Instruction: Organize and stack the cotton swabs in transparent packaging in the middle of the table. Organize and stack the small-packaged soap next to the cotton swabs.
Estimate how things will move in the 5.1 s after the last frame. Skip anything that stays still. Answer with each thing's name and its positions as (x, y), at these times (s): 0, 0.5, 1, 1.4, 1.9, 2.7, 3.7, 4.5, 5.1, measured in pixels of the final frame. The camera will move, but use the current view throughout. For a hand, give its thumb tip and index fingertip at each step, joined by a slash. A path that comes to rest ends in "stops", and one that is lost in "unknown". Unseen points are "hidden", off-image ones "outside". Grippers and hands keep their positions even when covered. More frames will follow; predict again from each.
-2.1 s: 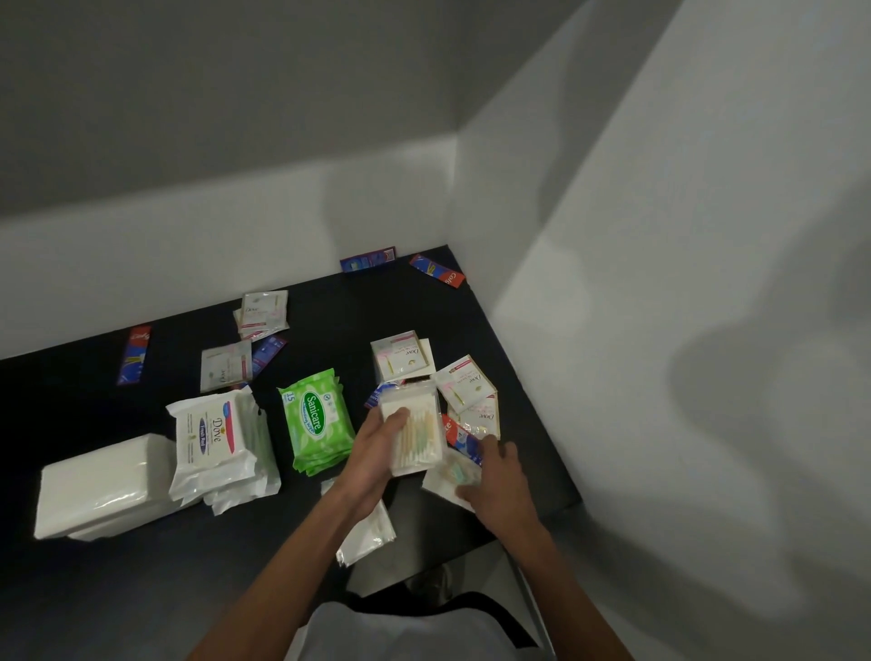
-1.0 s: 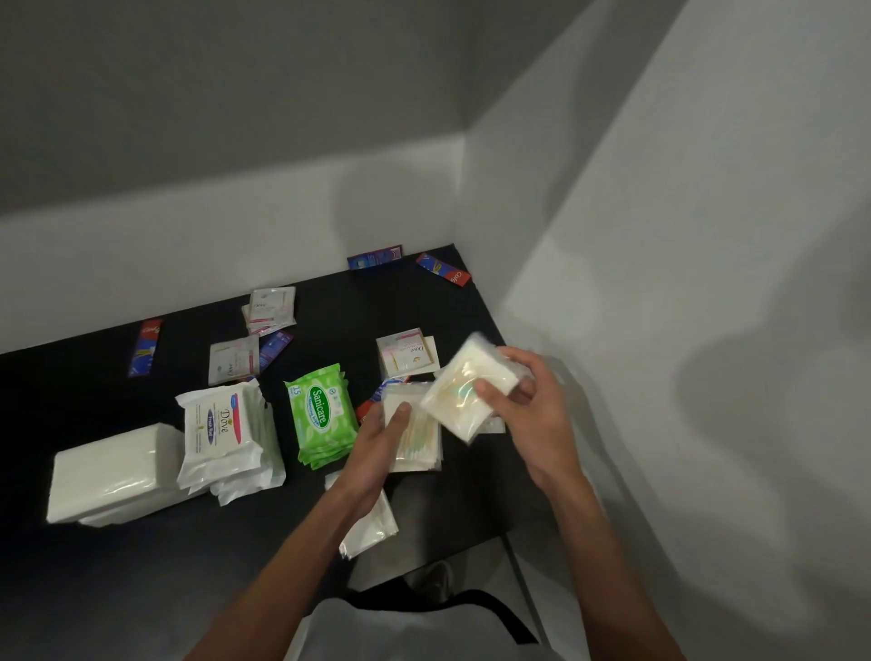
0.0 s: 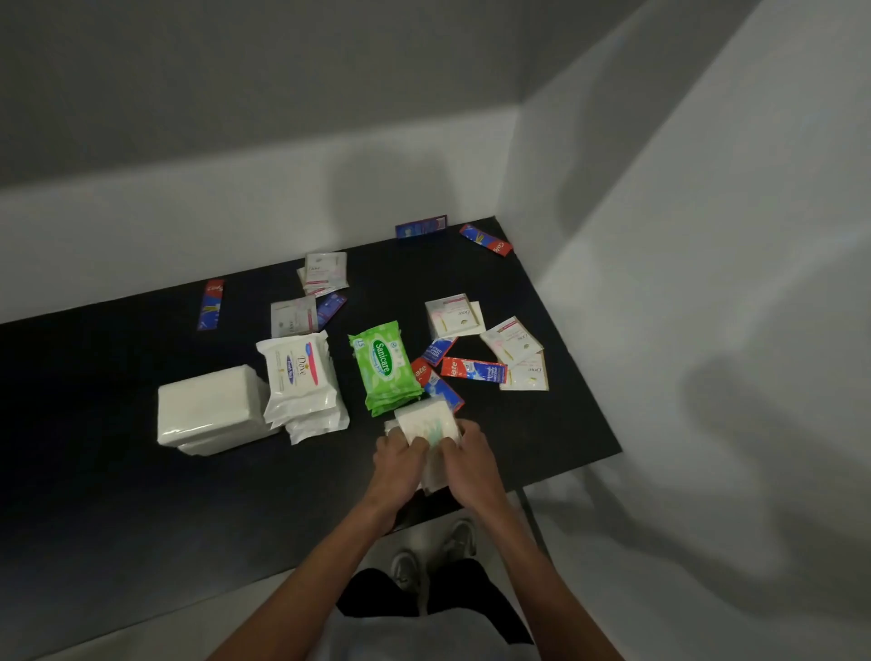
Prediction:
clear pack of cotton swabs: (430, 435) (412, 444) stops
white Dove sachet: (450, 315) (450, 315) (450, 315) (450, 315) (450, 315) (456, 319) (476, 312) hidden hidden
white Dove sachet: (510, 341) (510, 341) (510, 341) (510, 341) (510, 341) (512, 353) (523, 312) (490, 338) (485, 343)
left hand: (426, 438)/(424, 433) (399, 452)/(395, 441) (403, 456)/(399, 442) (396, 429)/(387, 405) (467, 344)/(465, 335) (460, 326)/(449, 292) (479, 316)/(471, 296) (490, 334)/(485, 315) (484, 340)/(483, 322)
right hand: (444, 445)/(445, 432) (424, 451)/(436, 443) (431, 448)/(441, 432) (458, 432)/(461, 420) (514, 360)/(525, 343) (511, 367)/(535, 329) (540, 301)/(545, 294) (542, 325)/(539, 316) (534, 389)/(541, 360)

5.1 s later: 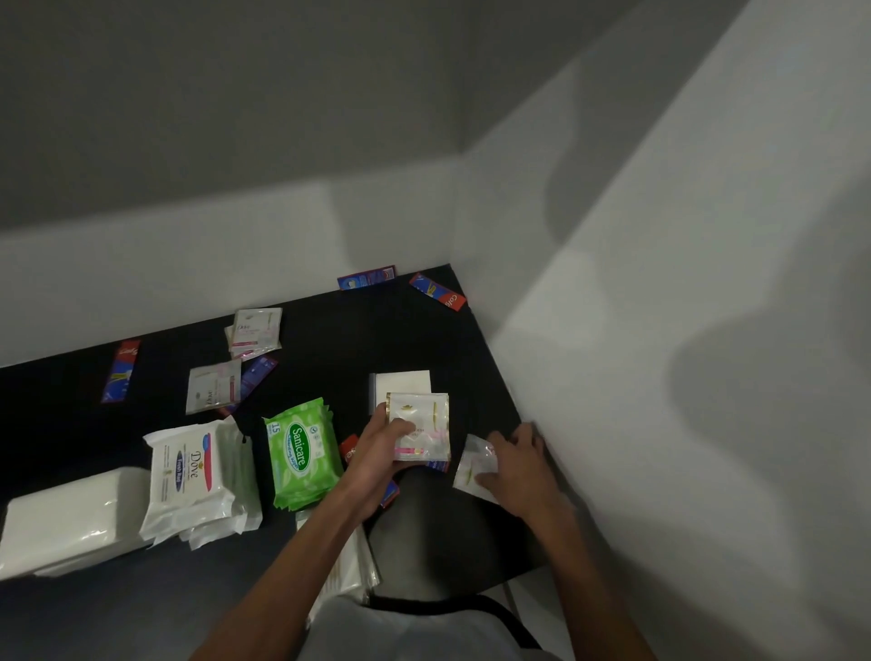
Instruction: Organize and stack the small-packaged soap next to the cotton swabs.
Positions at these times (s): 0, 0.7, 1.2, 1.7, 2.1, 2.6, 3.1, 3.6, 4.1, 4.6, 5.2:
white Dove sachet: (480, 469) (445, 404) (415, 426) (332, 480) (237, 577) (234, 576) (242, 582) stops
white Dove sachet: (214, 386) (214, 386) (214, 386) (214, 386) (214, 386) (214, 386) (214, 386) (214, 386) (217, 384) (222, 378) (253, 364)
left hand: (413, 429)/(415, 404) (401, 400)/(418, 397) (406, 421)/(408, 405) (319, 483)/(335, 463) (227, 583)/(240, 570) (215, 595)/(200, 579) (162, 583)/(147, 573) (204, 395)/(201, 390) (225, 381)/(177, 367) (216, 381)/(198, 369) (240, 372)/(250, 350)
right hand: (479, 475)/(489, 437) (445, 415)/(473, 391) (420, 440)/(440, 420) (358, 488)/(361, 466) (259, 590)/(251, 553) (243, 623)/(245, 578) (233, 579)/(244, 546) (384, 475)/(391, 452) (403, 470)/(411, 444) (401, 471)/(412, 444) (364, 401)/(372, 392)

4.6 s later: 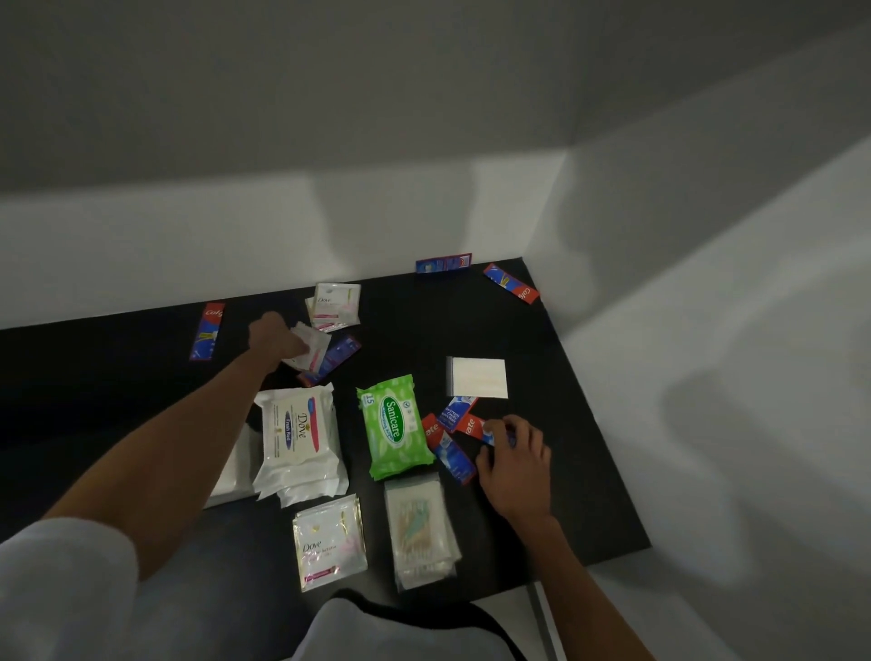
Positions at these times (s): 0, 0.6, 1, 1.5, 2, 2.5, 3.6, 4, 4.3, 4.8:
white Dove sachet: (306, 348) (368, 334) (416, 365) (465, 374) (482, 382) (479, 373) (512, 374) (475, 391) (420, 419) (335, 504)
bunch of white Dove sachets: (335, 305) (335, 305) (335, 305) (336, 306) (339, 308) (370, 295) (442, 367) (427, 392) (385, 415) hidden
left hand: (303, 350)/(284, 336) (361, 341)/(365, 321) (410, 365)/(410, 337) (335, 302)/(310, 306) (352, 319)/(307, 314) (374, 312)/(369, 292) (438, 364)/(449, 352) (430, 394)/(443, 378) (375, 413)/(399, 403) (305, 496)/(327, 483)
right hand: (480, 453)/(490, 429) (472, 380)/(478, 373) (424, 366)/(431, 361) (472, 378)/(480, 370) (490, 387)/(497, 380) (487, 378)/(499, 366) (523, 373)/(527, 359) (488, 383)/(500, 373) (437, 414)/(450, 403) (347, 511)/(378, 476)

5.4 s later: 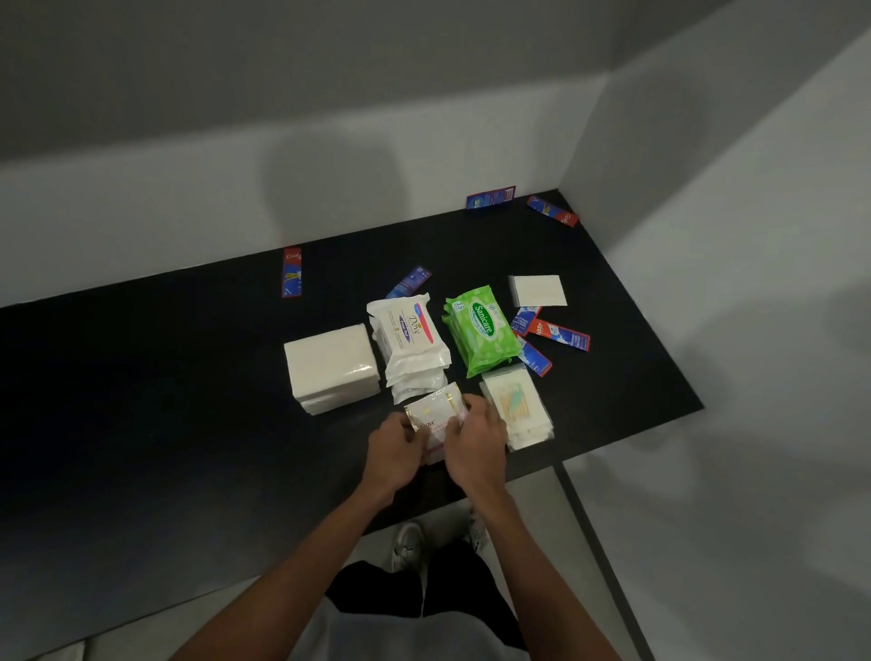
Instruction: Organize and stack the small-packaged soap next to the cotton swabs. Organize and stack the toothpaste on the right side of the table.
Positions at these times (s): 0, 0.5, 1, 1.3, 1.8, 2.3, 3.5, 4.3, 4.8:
red and blue toothpaste sachet: (559, 334) (559, 334) (559, 334) (559, 334) (559, 334) (559, 334) (561, 329) (602, 372) (612, 360)
red and blue toothpaste sachet: (531, 354) (531, 354) (531, 354) (531, 354) (531, 354) (531, 354) (518, 343) (569, 381) (580, 378)
left hand: (425, 429)/(419, 430) (425, 426)/(413, 416) (421, 427)/(413, 414) (422, 428)/(427, 407) (437, 438)/(430, 404) (435, 433)/(433, 400) (548, 364)/(537, 342) (574, 392)/(575, 359) (590, 398)/(580, 364)
right hand: (454, 421)/(464, 398) (455, 425)/(462, 388) (453, 426)/(457, 393) (449, 435)/(457, 399) (458, 451)/(463, 405) (457, 448)/(454, 406) (574, 360)/(570, 337) (609, 393)/(600, 367) (606, 376)/(609, 361)

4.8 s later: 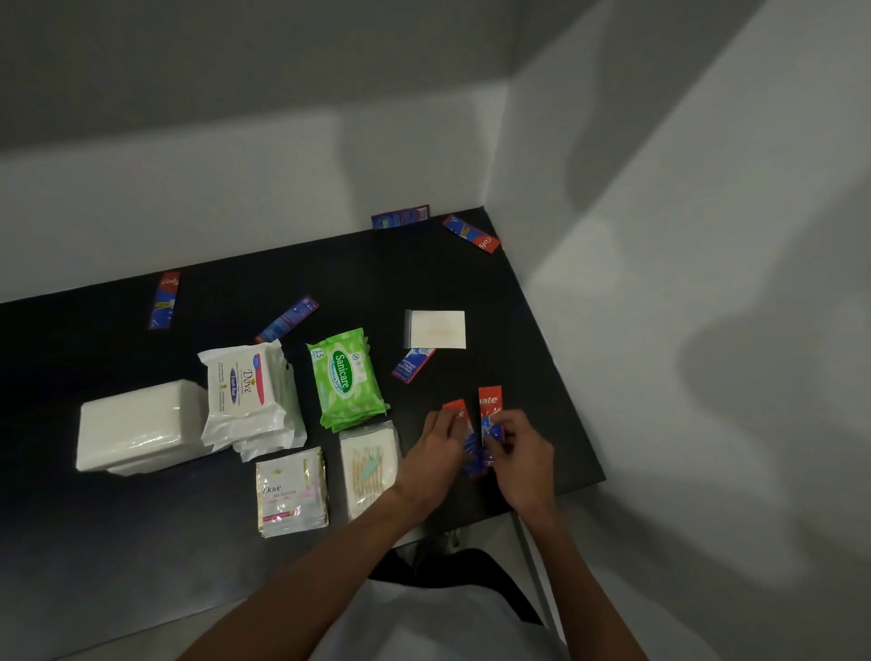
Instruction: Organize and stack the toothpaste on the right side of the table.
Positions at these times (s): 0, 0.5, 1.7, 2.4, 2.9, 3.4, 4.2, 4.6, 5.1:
red and blue toothpaste sachet: (493, 423) (464, 429) (469, 433) (478, 444) hidden hidden hidden hidden hidden
red and blue toothpaste sachet: (414, 361) (414, 361) hidden (477, 395) (472, 427) (471, 434) stops
red and blue toothpaste sachet: (471, 233) (471, 233) (471, 233) (471, 233) (471, 233) (471, 233) (471, 233) (470, 232) (477, 275)
left hand: (466, 465)/(463, 422) (463, 462)/(455, 403) (414, 386)/(416, 348) (467, 442)/(472, 423) (467, 421)/(456, 408) (466, 430)/(464, 398) (461, 396)/(453, 370) (445, 365)/(449, 344) (430, 350)/(437, 334)
right hand: (489, 440)/(493, 422) (475, 440)/(469, 421) (474, 446)/(481, 421) (488, 399)/(487, 390) (483, 419)/(485, 411) (476, 442)/(477, 429) (492, 370)/(496, 354) (472, 270)/(484, 239) (486, 290)/(493, 267)

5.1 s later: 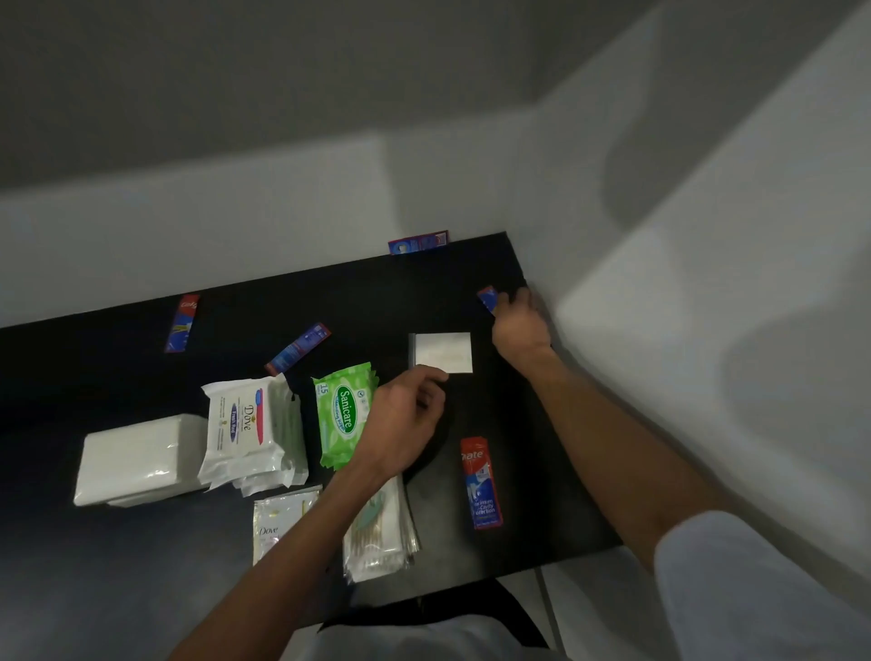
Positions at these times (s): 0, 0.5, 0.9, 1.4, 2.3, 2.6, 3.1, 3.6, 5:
red and blue toothpaste sachet: (495, 304) (446, 365) (440, 436) (443, 470) (455, 488) stops
red and blue toothpaste sachet: (298, 348) (298, 348) (298, 348) (298, 348) (298, 348) (298, 348) (309, 341) (310, 334) (481, 475)
left hand: (436, 394)/(444, 377) (424, 367)/(430, 369) (439, 427)/(434, 408) (436, 475)/(437, 441) (454, 504)/(454, 448) (428, 385)/(423, 360) (317, 350)/(302, 327) (316, 322)/(312, 316) (474, 427)/(477, 421)
right hand: (503, 323)/(511, 298) (480, 367)/(479, 355) (465, 438)/(462, 425) (468, 464)/(457, 451) (480, 475)/(486, 453) (486, 468)/(492, 447) (506, 438)/(509, 413) (505, 438)/(510, 412) (507, 512)/(510, 508)

